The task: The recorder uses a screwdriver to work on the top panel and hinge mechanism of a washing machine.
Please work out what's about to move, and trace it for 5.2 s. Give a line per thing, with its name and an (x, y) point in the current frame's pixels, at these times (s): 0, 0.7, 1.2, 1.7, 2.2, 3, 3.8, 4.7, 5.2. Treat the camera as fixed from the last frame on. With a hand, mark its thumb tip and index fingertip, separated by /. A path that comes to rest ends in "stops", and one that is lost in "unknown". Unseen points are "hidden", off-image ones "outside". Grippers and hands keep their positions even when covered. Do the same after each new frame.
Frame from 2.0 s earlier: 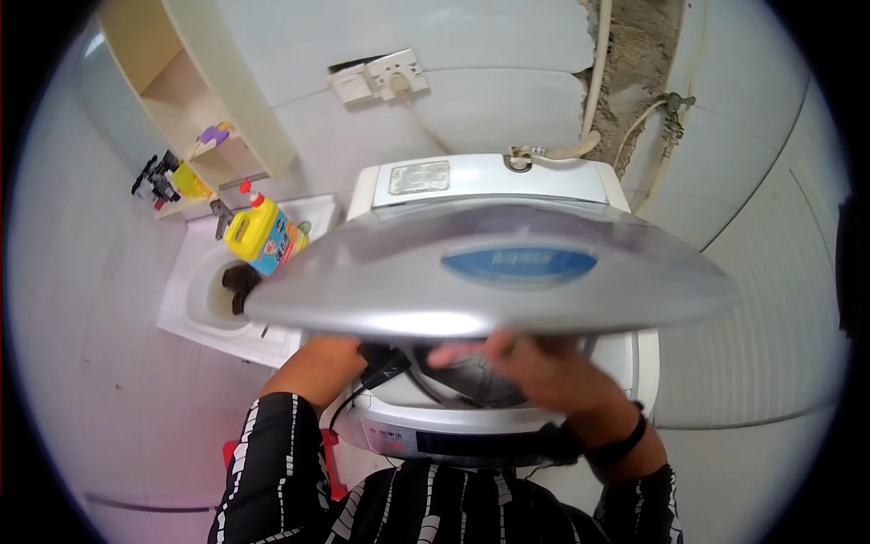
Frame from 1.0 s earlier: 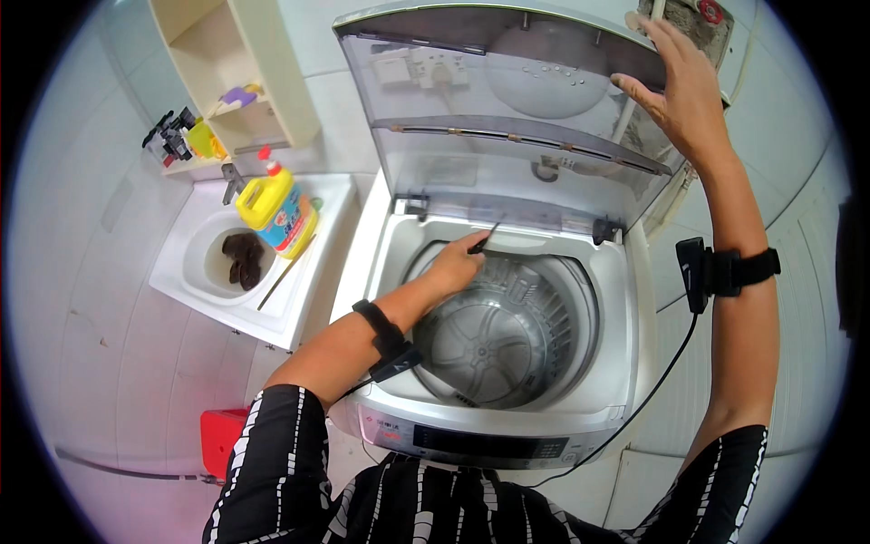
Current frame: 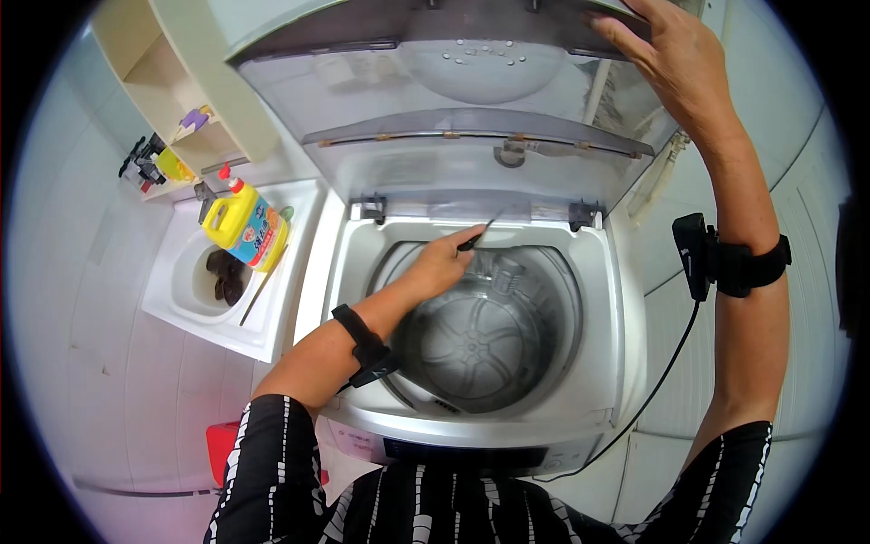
translucent gray washing machine lid: (476, 116) (478, 120) (493, 117) (516, 122) (530, 125) (529, 123) (532, 119) (535, 121) (544, 123)
green and black screwdriver: (472, 241) (495, 241) (508, 240) (519, 243) (513, 248) (512, 247) (504, 259) (531, 248) (513, 249)
left hand: (471, 250)/(481, 224) (490, 247)/(504, 222) (505, 250)/(518, 223) (519, 250)/(529, 224) (519, 262)/(517, 232) (515, 261)/(516, 232) (502, 274)/(505, 240) (535, 257)/(535, 228) (515, 261)/(515, 233)
right hand: (605, 19)/outside (599, 22)/(624, 7) (601, 25)/(621, 8) (597, 30)/(615, 12) (594, 28)/(616, 15) (586, 28)/(613, 16) (586, 24)/(610, 12) (585, 27)/(612, 20) (588, 31)/(616, 23)

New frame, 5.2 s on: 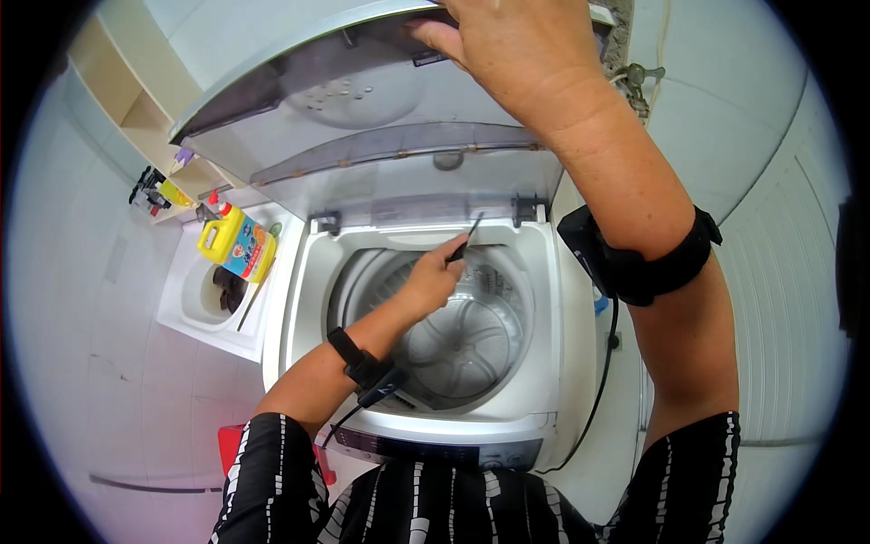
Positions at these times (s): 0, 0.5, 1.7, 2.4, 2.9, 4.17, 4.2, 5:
translucent gray washing machine lid: (398, 131) (381, 140) (381, 141) (380, 141) (382, 141) (393, 138) (394, 137) (397, 133)
green and black screwdriver: (461, 249) (481, 254) (477, 250) (484, 246) (484, 232) hidden hidden hidden
left hand: (462, 261)/(465, 233) (474, 264)/(484, 234) (471, 258)/(480, 228) (481, 254)/(491, 226) (475, 240)/(487, 221) (488, 217)/(493, 219) (489, 217)/(492, 219) (487, 206)/(481, 216)

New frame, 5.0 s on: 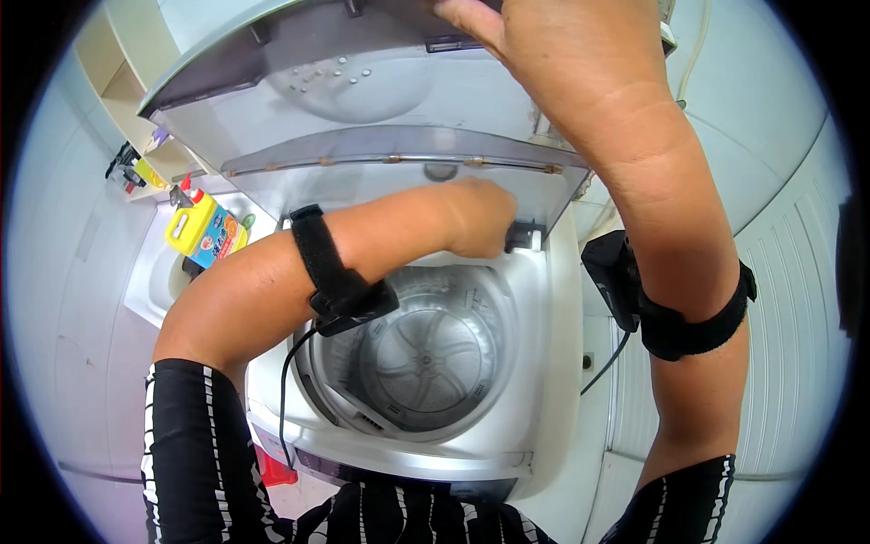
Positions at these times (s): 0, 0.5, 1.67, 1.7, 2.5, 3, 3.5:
translucent gray washing machine lid: (394, 136) (395, 136) (362, 142) (361, 143) (355, 146) (358, 146) (424, 142)
green and black screwdriver: hidden hidden (486, 248) (485, 248) (435, 264) (421, 269) (449, 264)
left hand: (483, 228)/(474, 236) (499, 239)/(499, 236) (476, 248)/(482, 244) (475, 249)/(482, 245) (417, 273)/(435, 251) (405, 282)/(422, 260) (434, 268)/(438, 251)
right hand: (459, 3)/outside outside (459, 0)/outside (461, 1)/outside outside (511, 1)/outside outside

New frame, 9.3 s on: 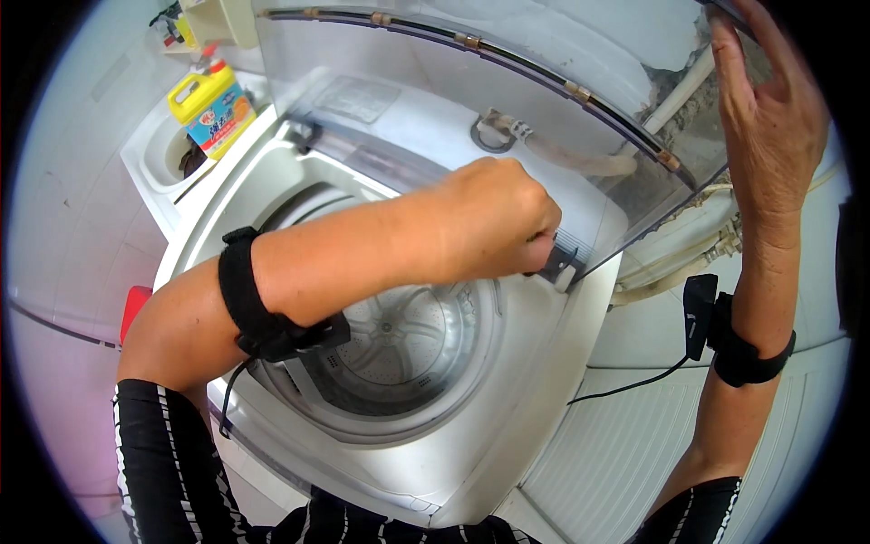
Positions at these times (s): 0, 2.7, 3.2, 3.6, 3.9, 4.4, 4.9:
translucent gray washing machine lid: hidden hidden hidden hidden (537, 73) (507, 70) (508, 78)
green and black screwdriver: (533, 267) (483, 221) (483, 222) (518, 252) (501, 233) (529, 242) (519, 246)
left hand: (531, 232)/(518, 231) (505, 190)/(479, 194) (483, 198)/(481, 189) (514, 235)/(515, 222) (496, 231)/(504, 218) (530, 246)/(535, 232) (530, 239)/(522, 231)

